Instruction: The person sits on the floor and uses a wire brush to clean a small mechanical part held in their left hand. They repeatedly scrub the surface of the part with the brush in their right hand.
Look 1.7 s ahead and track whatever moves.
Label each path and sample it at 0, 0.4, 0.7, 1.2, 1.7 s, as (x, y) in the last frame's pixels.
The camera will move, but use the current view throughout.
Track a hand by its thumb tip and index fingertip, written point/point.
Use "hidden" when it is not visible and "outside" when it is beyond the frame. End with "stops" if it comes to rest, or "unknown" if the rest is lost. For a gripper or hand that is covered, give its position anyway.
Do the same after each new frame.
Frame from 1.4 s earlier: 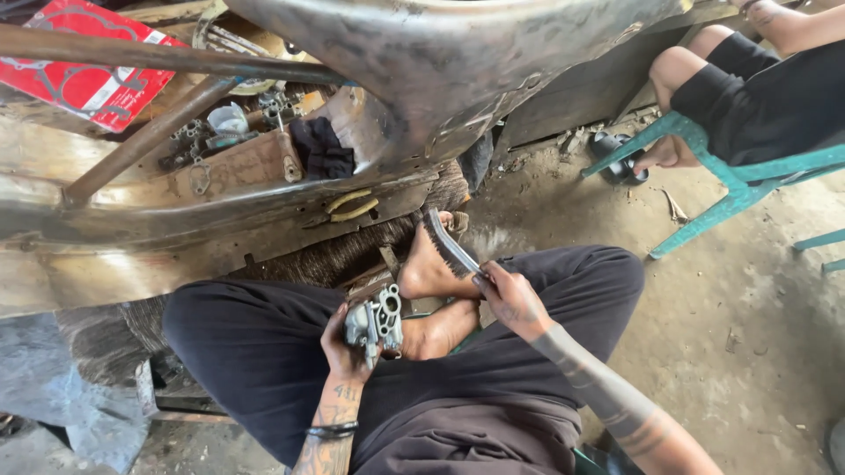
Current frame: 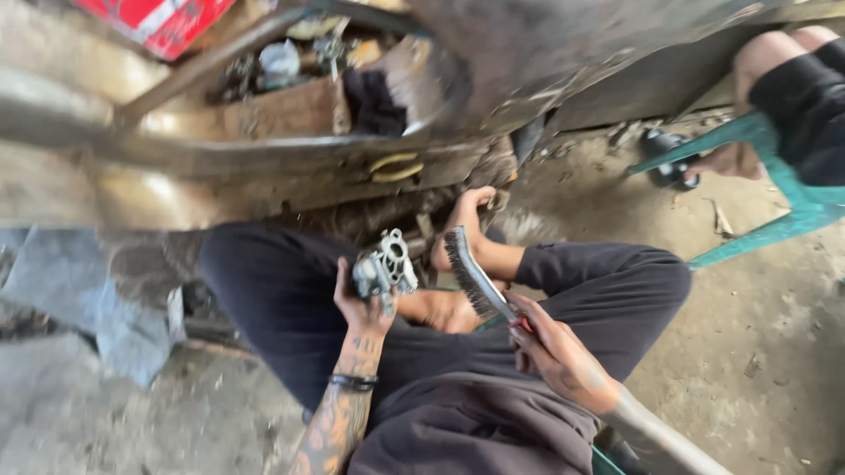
small metal carburetor: (384, 270) (386, 276) (368, 272) (392, 286) (387, 292)
wire brush: (481, 282) (410, 187) (423, 334) (398, 208) (424, 133)
left hand: (344, 260)/(366, 255) (353, 269)/(369, 266) (335, 267)/(348, 266) (356, 277)/(378, 268) (350, 270)/(375, 261)
right hand: (514, 330)/(501, 300) (449, 258)/(434, 216) (467, 370)/(449, 335) (446, 276)/(427, 231) (456, 184)/(440, 149)

